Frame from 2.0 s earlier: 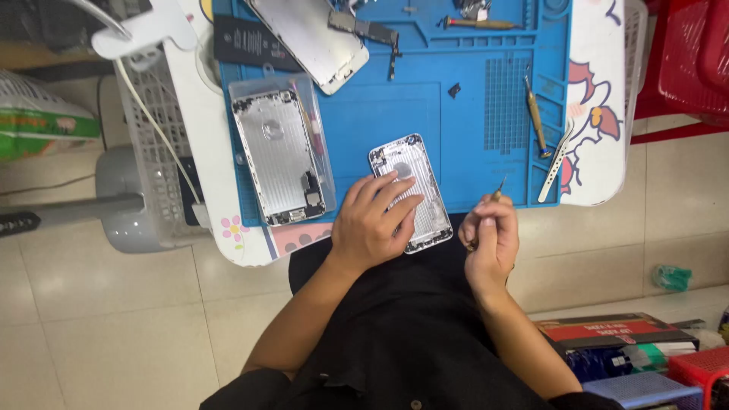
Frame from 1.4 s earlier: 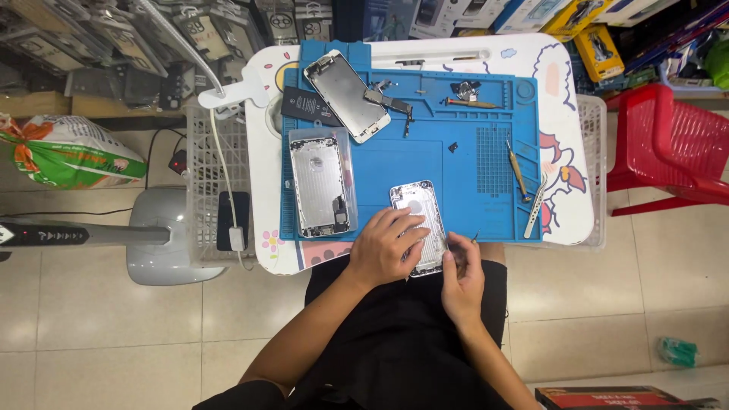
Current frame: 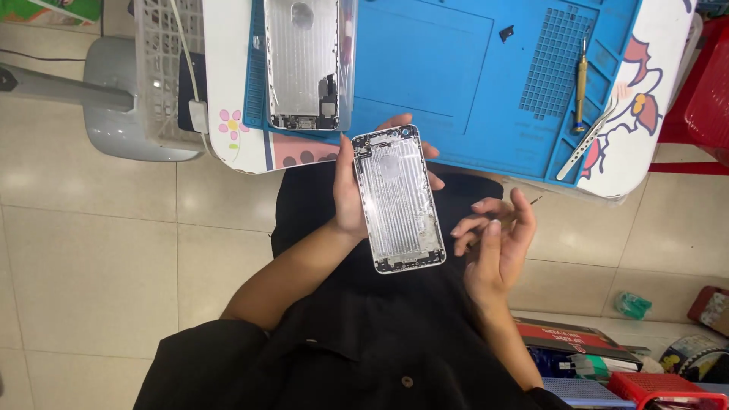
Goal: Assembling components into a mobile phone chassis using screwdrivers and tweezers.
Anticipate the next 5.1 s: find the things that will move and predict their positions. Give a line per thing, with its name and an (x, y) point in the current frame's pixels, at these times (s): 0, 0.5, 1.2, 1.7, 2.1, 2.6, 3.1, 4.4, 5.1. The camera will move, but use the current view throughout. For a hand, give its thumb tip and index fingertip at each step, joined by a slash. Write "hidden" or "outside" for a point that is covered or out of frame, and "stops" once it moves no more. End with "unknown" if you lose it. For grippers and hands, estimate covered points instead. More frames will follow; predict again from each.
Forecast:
silver phone chassis with worn interior: (399, 199) (408, 200) (438, 226) (433, 231) (434, 240) (428, 243) (420, 248) (421, 224) (456, 146)
gold precision screwdriver: (507, 220) (493, 232) (407, 231) (399, 239) (396, 244) (388, 248) (393, 262) (399, 234) (427, 154)
left hand: (338, 130)/(410, 116) (343, 147)/(393, 138) (368, 194)/(403, 183) (364, 204)/(396, 189) (361, 208)/(394, 189) (357, 201)/(389, 191) (347, 204)/(381, 187) (357, 190)/(390, 176) (378, 97)/(427, 100)
right hand: (494, 223)/(516, 191) (478, 226)/(492, 225) (405, 243)/(408, 223) (397, 251)/(400, 231) (396, 257)/(399, 236) (393, 264)/(388, 244) (385, 268)/(385, 242) (396, 241)/(395, 218) (426, 166)/(433, 132)

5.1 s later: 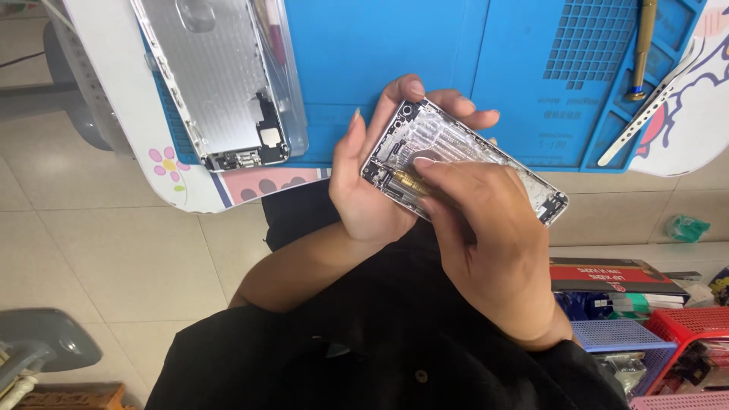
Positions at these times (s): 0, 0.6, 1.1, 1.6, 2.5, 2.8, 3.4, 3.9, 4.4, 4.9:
silver phone chassis with worn interior: (461, 171) (462, 143) (450, 139) (446, 135) (446, 135) (449, 133) stops
gold precision screwdriver: (421, 188) (423, 154) (415, 149) (414, 142) (406, 144) (413, 147) (412, 141) (412, 139) (412, 136) (423, 143)
left hand: (354, 108)/(419, 109) (348, 87)/(413, 91) (362, 75)/(416, 84) (354, 68)/(413, 71) (358, 73)/(412, 71) (360, 72)/(412, 71) (356, 71)/(405, 68) stops
right hand: (422, 198)/(426, 164) (424, 164)/(424, 123) (413, 160)/(414, 124) (415, 150)/(423, 121) (412, 153)/(405, 115) (403, 151)/(407, 119) (409, 149)/(419, 113) (414, 146)/(422, 113) (411, 142)/(419, 113) (410, 147)/(428, 119)

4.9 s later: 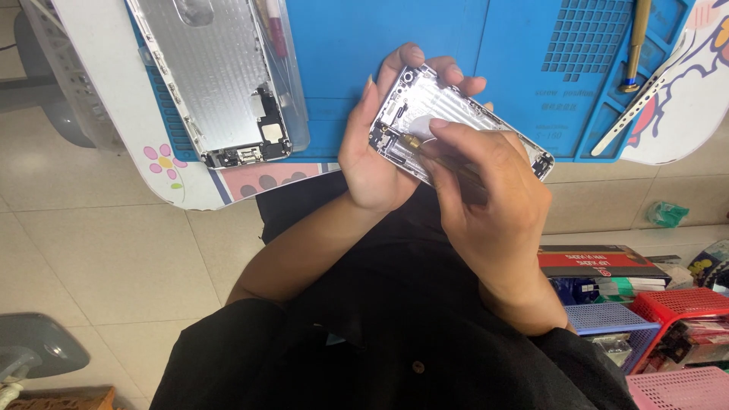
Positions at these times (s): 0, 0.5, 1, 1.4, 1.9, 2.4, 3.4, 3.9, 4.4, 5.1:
silver phone chassis with worn interior: (459, 138) (469, 141) (472, 139) (471, 141) (474, 139) (476, 143) (475, 143) (476, 145) (475, 144) (466, 158)
gold precision screwdriver: (435, 154) (617, 90) (577, 54) (568, 77) (569, 54) (610, 47) (586, 68) (583, 52) (579, 34) (481, 133)
left hand: (365, 76)/(418, 73) (372, 78)/(429, 67) (374, 74)/(428, 67) (376, 75)/(433, 67) (379, 74)/(435, 67) (381, 78)/(436, 70) (380, 77)/(435, 70) (382, 77)/(437, 69) (383, 78)/(437, 67) (395, 58)/(480, 75)
right hand: (421, 157)/(441, 131) (613, 96)/(657, 63) (584, 69)/(583, 30) (572, 80)/(559, 17) (574, 72)/(585, 14) (618, 59)/(640, 8) (575, 54)/(567, 9) (573, 55)/outside (586, 50)/outside (450, 128)/(459, 112)

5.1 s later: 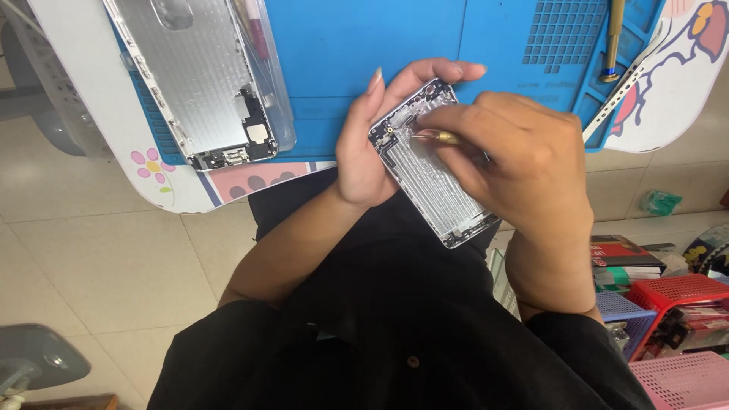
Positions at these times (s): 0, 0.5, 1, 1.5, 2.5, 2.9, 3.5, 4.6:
silver phone chassis with worn interior: (442, 163) (440, 161) (443, 153) (445, 153) (447, 153) (445, 155) (422, 213) (391, 250)
gold precision screwdriver: (451, 139) (424, 129) (584, 30) (560, 7) (554, 17) (562, 27) (513, 226) (476, 215)
small black metal bracket: (390, 134) (391, 130) (447, 65) outside outside outside stops
left hand: (367, 70)/(450, 84) (375, 69)/(457, 86) (378, 67)/(453, 76) (380, 68)/(454, 77) (383, 70)/(454, 77) (378, 71)/(452, 79) (352, 103)/(449, 137) (341, 191)/(412, 165)
right hand: (423, 136)/(428, 120) (408, 131)/(414, 114) (522, 41)/(532, 42) (534, 10)/(536, 7) (522, 14)/(533, 8) (530, 23)/(537, 15) (465, 229)/(493, 241) (480, 224)/(461, 173)

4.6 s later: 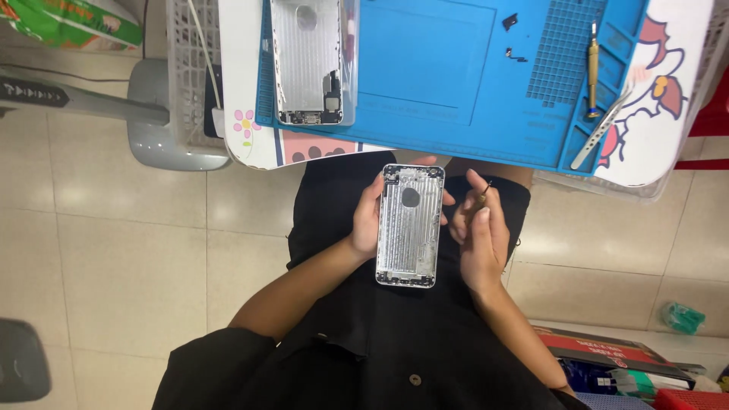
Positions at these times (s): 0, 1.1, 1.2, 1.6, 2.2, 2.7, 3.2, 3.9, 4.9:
silver phone chassis with worn interior: (410, 225) (409, 217) (411, 220) (428, 228) (433, 155) (434, 141) (428, 137) (425, 141) (424, 141)
gold precision screwdriver: (481, 202) (455, 205) (458, 208) (473, 224) (499, 200) (474, 129) (442, 96) (437, 105) (440, 107)
left hand: (378, 169)/(434, 160) (387, 161)/(437, 153) (389, 165)/(440, 157) (413, 174)/(459, 168) (400, 84)/(470, 76) (395, 81)/(452, 69) (396, 75)/(457, 69) (399, 80)/(459, 88) (395, 82)/(458, 88)
right hand: (483, 205)/(470, 171) (462, 209)/(456, 188) (467, 212)/(458, 194) (463, 229)/(467, 213) (503, 197)/(495, 188) (465, 130)/(480, 109) (448, 108)/(446, 87) (445, 110)/(449, 99) (442, 110)/(447, 102)

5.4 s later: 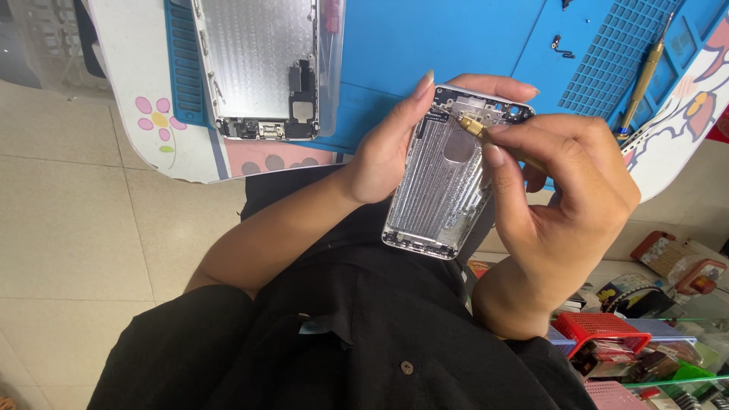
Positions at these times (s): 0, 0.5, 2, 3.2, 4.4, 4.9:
silver phone chassis with worn interior: (451, 172) (454, 170) (451, 171) (451, 169) (463, 162) (462, 160)
gold precision screwdriver: (483, 132) (498, 138) (505, 134) (487, 129) (566, 126) (565, 131)
left hand: (424, 73)/(512, 101) (428, 75)/(515, 105) (433, 76)/(510, 105) (432, 67)/(513, 103) (432, 60)/(515, 89) (429, 56)/(512, 84)
right hand: (487, 139)/(505, 129) (496, 142)/(508, 130) (492, 141)/(514, 106) (496, 144)/(495, 145) (576, 137)/(580, 122) (563, 143)/(560, 113)

